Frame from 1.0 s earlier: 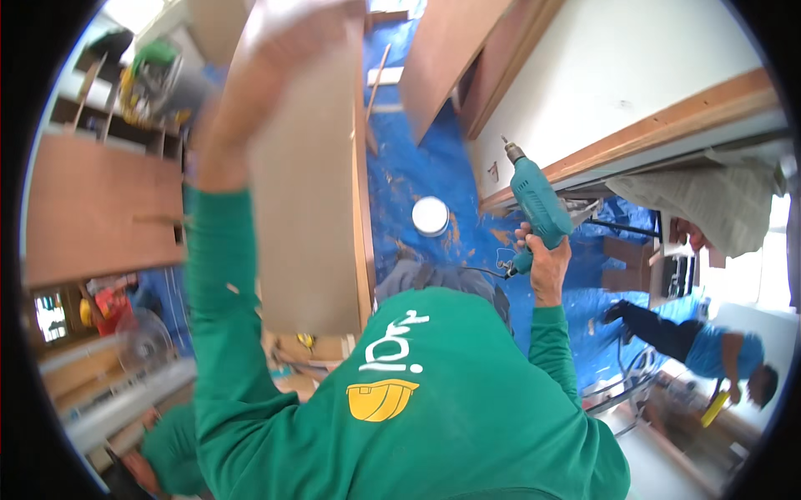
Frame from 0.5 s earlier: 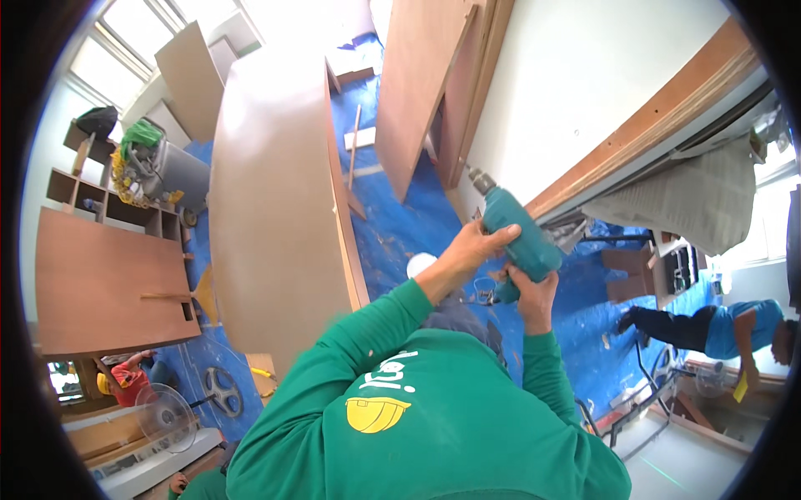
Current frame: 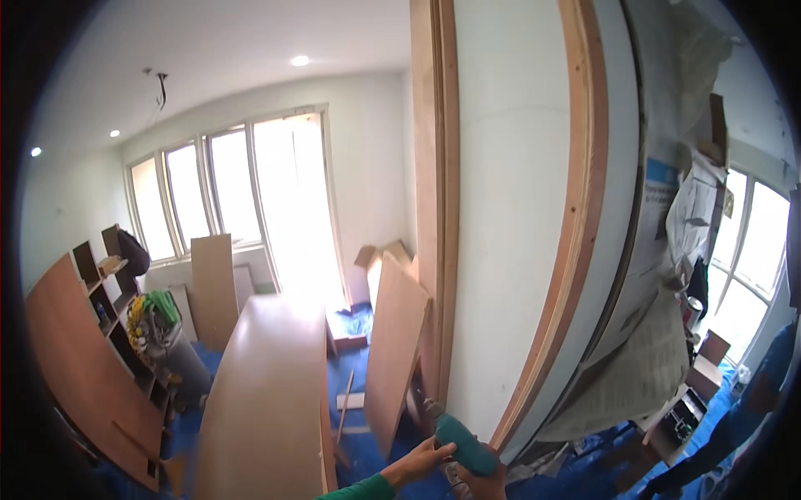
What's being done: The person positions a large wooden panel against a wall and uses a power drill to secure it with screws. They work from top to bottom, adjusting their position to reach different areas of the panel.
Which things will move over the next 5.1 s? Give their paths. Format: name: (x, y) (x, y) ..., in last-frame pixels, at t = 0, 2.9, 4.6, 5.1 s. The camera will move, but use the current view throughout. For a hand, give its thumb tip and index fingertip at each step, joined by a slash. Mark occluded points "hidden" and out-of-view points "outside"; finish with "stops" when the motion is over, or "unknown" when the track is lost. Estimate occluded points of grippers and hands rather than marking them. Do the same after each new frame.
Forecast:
teal corded power drill: (461, 444) (479, 439) hidden hidden
right hand: (457, 468)/(474, 444) (464, 460)/(501, 443) unknown

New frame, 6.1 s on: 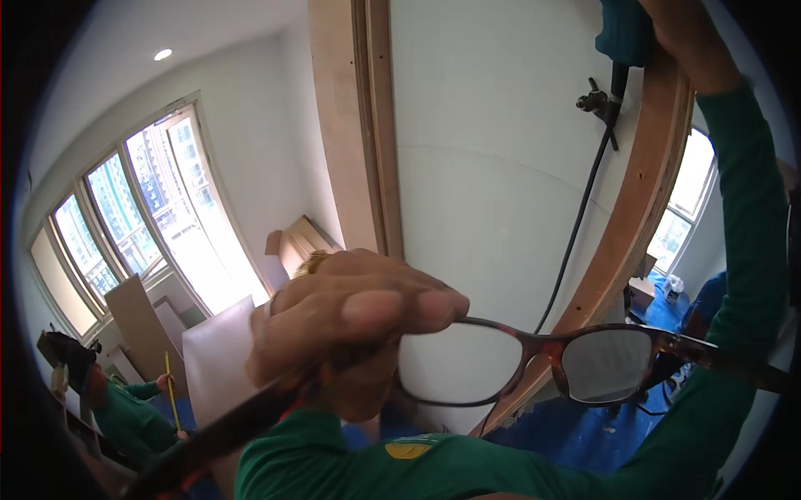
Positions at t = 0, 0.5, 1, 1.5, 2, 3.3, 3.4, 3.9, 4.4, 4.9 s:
teal corded power drill: (626, 27) (622, 40) (617, 23) (616, 8) hidden outside outside outside outside outside
tortoiseshell eyeglasses: (541, 356) (537, 328) hidden hidden hidden hidden hidden hidden hidden hidden
left hand: (412, 315)/(397, 285) (415, 326)/(400, 280) outside (245, 490)/(76, 364) (387, 107)/(320, 82) (411, 107)/(346, 77) unknown

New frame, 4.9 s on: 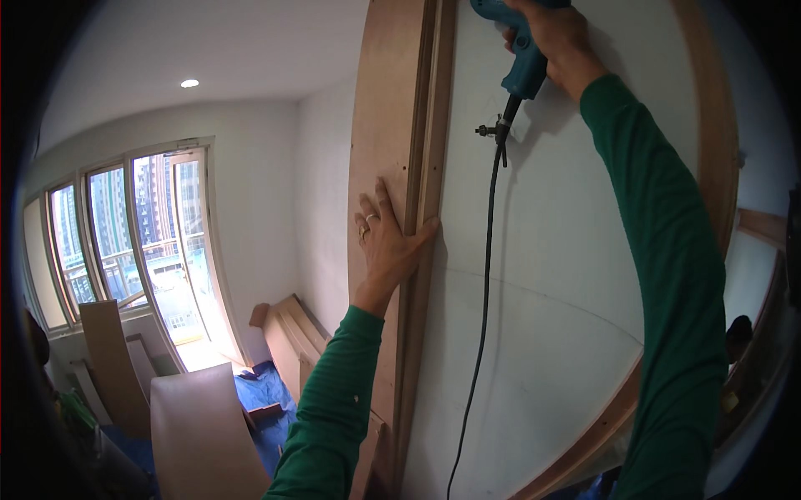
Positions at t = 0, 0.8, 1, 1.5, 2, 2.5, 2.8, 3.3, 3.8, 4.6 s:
teal corded power drill: (516, 27) (507, 45) (506, 35) (510, 24) (503, 23) (503, 36) (512, 35) (512, 22) (511, 24) (533, 36)
right hand: outside/(518, 10) (504, 12)/(507, 23) outside/(506, 10) outside/(511, 8) outside/(508, 5) outside/(504, 16) outside/(510, 8) outside/(512, 13) outside/(515, 13) outside/(527, 0)

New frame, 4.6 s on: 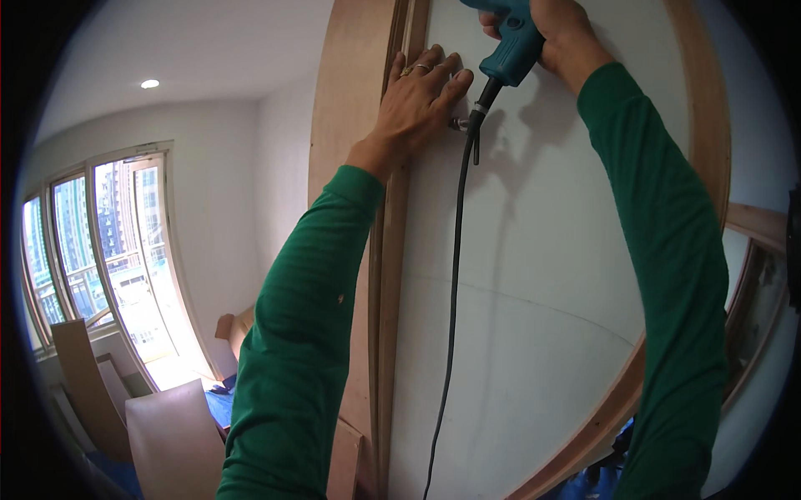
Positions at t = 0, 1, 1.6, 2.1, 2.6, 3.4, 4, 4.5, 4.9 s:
teal corded power drill: (513, 27) (510, 25) (506, 15) (509, 20) (511, 34) (514, 47) (569, 137) (526, 223) (466, 269)
left hand: (463, 80)/(453, 57) (461, 83)/(452, 57) (448, 80)/(447, 54) outside outside outside outside (398, 34)/(402, 12) (378, 207)/(313, 173)
right hand: outside outside outside outside outside outside (550, 25)/(538, 45) (531, 211)/(523, 212) (466, 282)/(486, 267)

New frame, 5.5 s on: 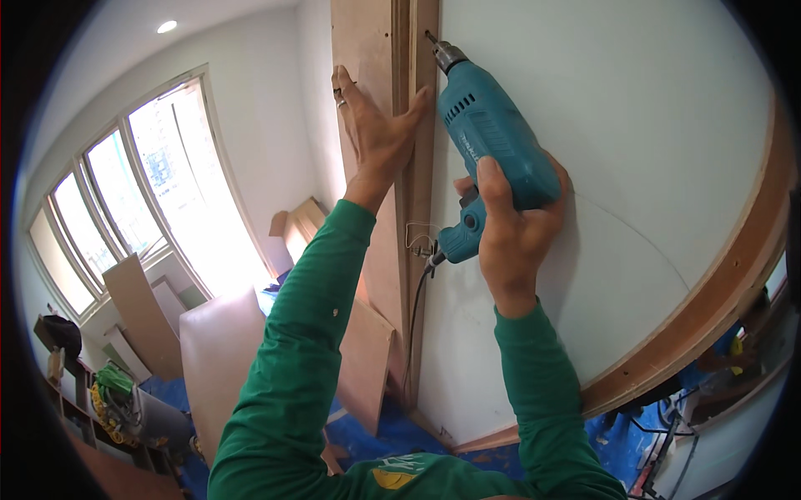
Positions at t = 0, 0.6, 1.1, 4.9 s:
teal corded power drill: (491, 140) (494, 133) (501, 139) (484, 464)
right hand: (487, 162)/(523, 148) (498, 153)/(520, 143) (496, 166)/(530, 153) (471, 489)/(500, 467)

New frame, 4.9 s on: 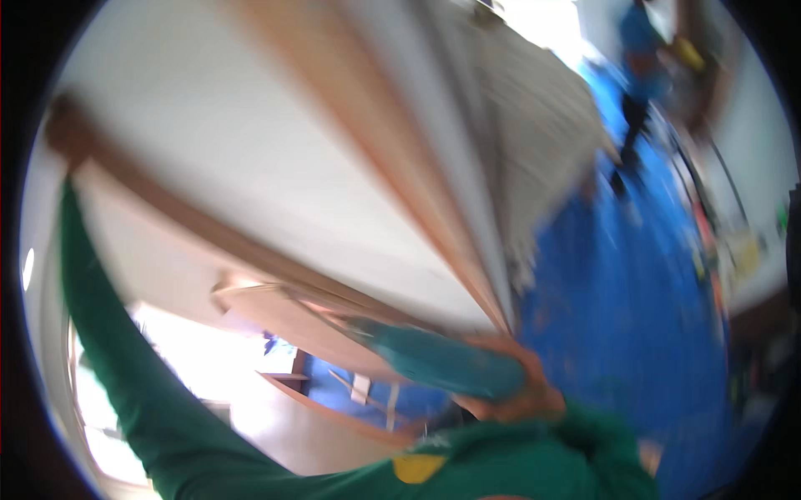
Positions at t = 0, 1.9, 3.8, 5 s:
teal corded power drill: (438, 360) (77, 125) (334, 300) (326, 297)
right hand: (457, 403)/(464, 350) (64, 138)/(86, 104) (346, 320)/(357, 285) (337, 316)/(346, 287)

